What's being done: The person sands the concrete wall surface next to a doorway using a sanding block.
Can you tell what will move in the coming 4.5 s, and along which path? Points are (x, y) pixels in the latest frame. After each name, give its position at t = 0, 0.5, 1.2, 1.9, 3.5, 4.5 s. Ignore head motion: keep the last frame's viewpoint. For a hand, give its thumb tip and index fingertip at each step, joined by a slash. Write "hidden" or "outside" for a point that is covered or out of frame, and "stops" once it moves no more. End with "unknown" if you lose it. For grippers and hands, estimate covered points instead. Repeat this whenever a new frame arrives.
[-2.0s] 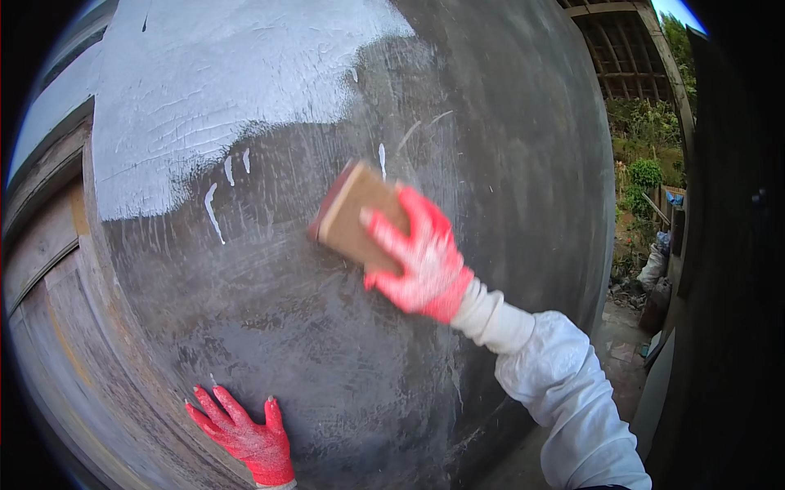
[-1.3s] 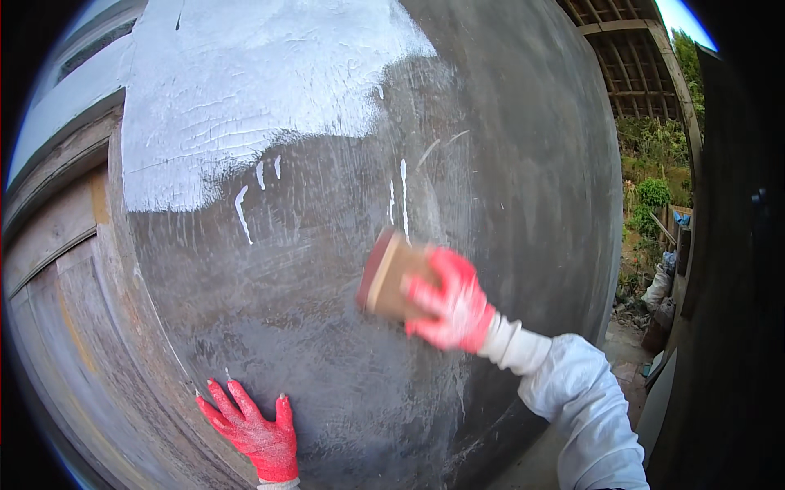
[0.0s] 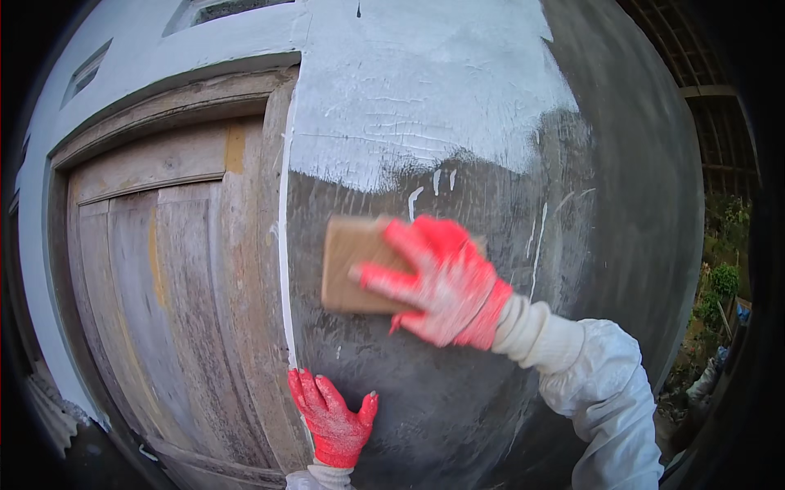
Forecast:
wooden sanding block: (383, 266) (310, 260) (335, 416) (332, 345) (304, 249) (283, 179)
left hand: (375, 396)/(324, 372) (345, 442)/(289, 419) (337, 465)/(287, 439) (386, 394)/(358, 362) (324, 275)/(291, 216) (311, 210)/(281, 143)
right hand: (410, 310)/(376, 260) (336, 323)/(288, 271) (350, 423)/(315, 414) (361, 382)/(346, 345) (553, 273)/(563, 248) (545, 257)/(559, 229)

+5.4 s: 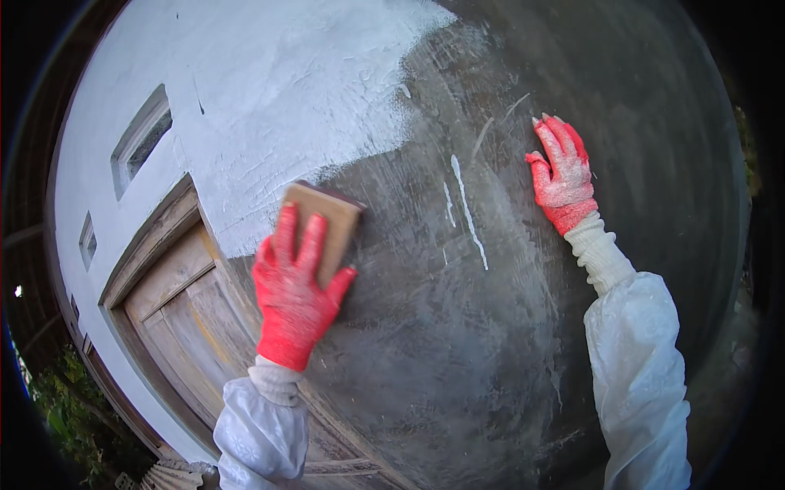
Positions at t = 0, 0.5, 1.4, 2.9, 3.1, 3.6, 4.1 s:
wooden sanding block: (313, 243) (373, 221) (470, 196) (517, 360) (447, 298) (457, 357) (367, 383)
left hand: (340, 271)/(316, 216) (390, 259)/(401, 199) (483, 232)/(514, 179) (525, 366)/(556, 343) (476, 321)/(487, 273) (475, 373)/(469, 342) (404, 388)/(360, 378)
right hand: (533, 155)/(537, 122) (531, 159)/(537, 126) (561, 151)/(567, 121) (572, 137)/(566, 110) (565, 145)/(556, 119) (564, 144)/(554, 119) (524, 191)/(500, 166)

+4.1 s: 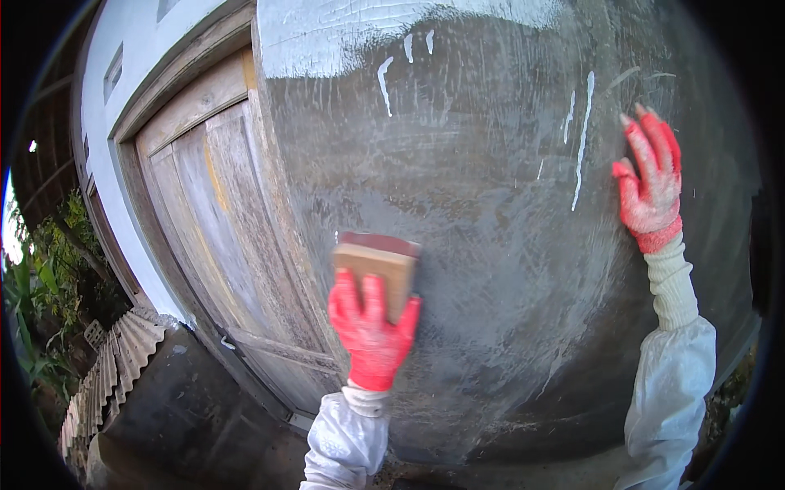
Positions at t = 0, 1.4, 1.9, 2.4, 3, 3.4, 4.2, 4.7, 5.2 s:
wooden sanding block: (373, 279) (308, 257) (320, 280) (327, 302) (325, 303) (341, 328) (319, 248) (348, 346) (334, 283)
left hand: (409, 301)/(368, 271) (345, 263)/(288, 237) (356, 292)/(306, 266) (362, 314)/(316, 291) (359, 307)/(313, 282) (371, 341)/(334, 325) (355, 266)/(309, 229) (375, 354)/(343, 337) (370, 303)/(330, 276)
right hand: (629, 158)/(624, 117) (626, 165)/(619, 128) (629, 166)/(623, 127) (632, 167)/(625, 128) (626, 165)/(621, 128) (627, 159)/(626, 124) (630, 167)/(629, 132) (628, 161)/(626, 123) (632, 164)/(632, 129)

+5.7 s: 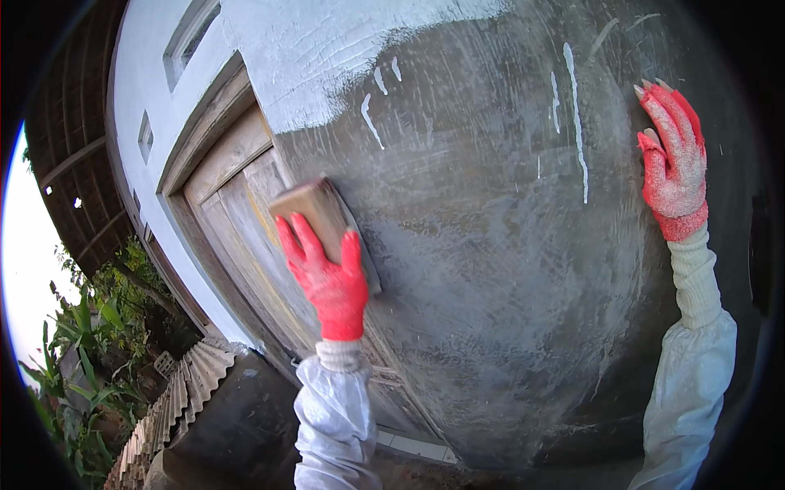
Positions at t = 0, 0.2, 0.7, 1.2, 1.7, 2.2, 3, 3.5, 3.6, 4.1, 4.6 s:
wooden sanding block: (320, 236) (401, 352) (389, 342) (305, 190) (316, 149) (374, 113) (356, 57) outside outside outside (585, 51)
left hand: (350, 236)/(294, 215) (431, 364)/(397, 352) (420, 355)/(383, 342) (337, 179)/(274, 161) (358, 143)/(292, 120) (429, 133)/(374, 71) (401, 59)/(338, 14) (525, 37)/outside outside (548, 8)/outside (592, 110)/(623, 41)
right hand: (650, 130)/(639, 93) (645, 124)/(635, 87) (653, 126)/(640, 88) (650, 129)/(640, 92) (646, 134)/(636, 93) (642, 133)/(637, 91) (672, 111)/(674, 69) (689, 113)/(696, 78) (686, 113)/(692, 76) unknown

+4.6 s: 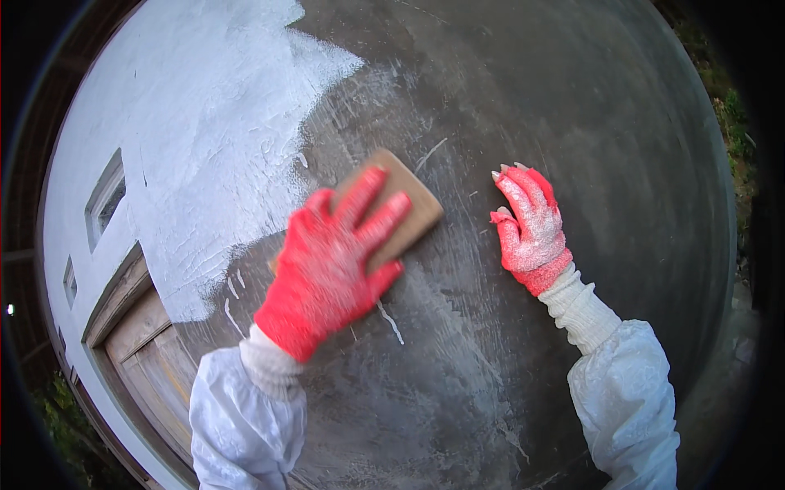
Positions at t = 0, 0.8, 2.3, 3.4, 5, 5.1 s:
wooden sanding block: (368, 223) (291, 146) (324, 116) (396, 289) (336, 88) (345, 101)
left hand: (388, 268)/(398, 196) (316, 174)/(297, 113) (354, 133)/(328, 77) (408, 332)/(432, 274) (370, 114)/(342, 58) (377, 126)/(353, 69)
right hand: (499, 214)/(497, 179) (487, 215)/(485, 174) (486, 219)/(484, 178) (480, 214)/(477, 178) (492, 207)/(488, 172) (493, 207)/(489, 173)

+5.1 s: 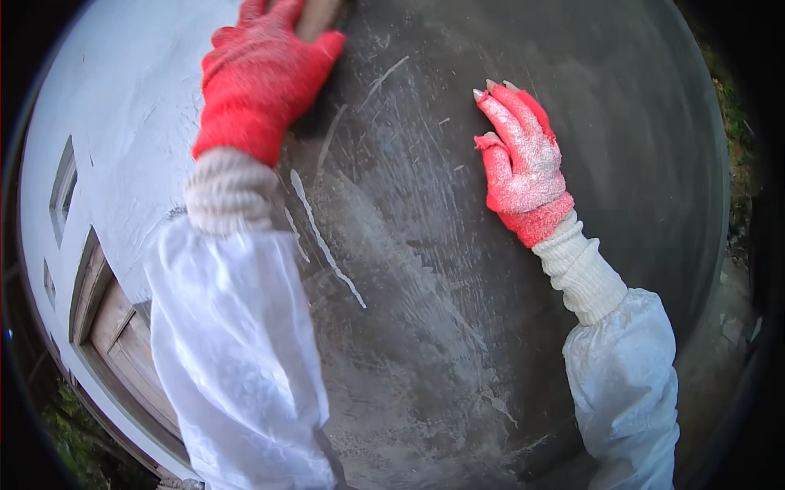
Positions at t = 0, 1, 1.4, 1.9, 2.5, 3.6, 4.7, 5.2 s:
wooden sanding block: (307, 24) (330, 133) (354, 333) (332, 230) (312, 108) (323, 2) (490, 403) (477, 403)
left hand: (346, 50)/outside (249, 244)/(213, 213) (201, 244)/(167, 226) (196, 243)/(165, 225) (203, 242)/(169, 224) unknown
right hand: (488, 143)/(483, 103) (322, 204)/(345, 101) (415, 357)/(340, 328) (405, 293)/(353, 249) (373, 158)/(329, 82) (361, 50)/outside (513, 403)/(470, 417) (497, 395)/(463, 404)

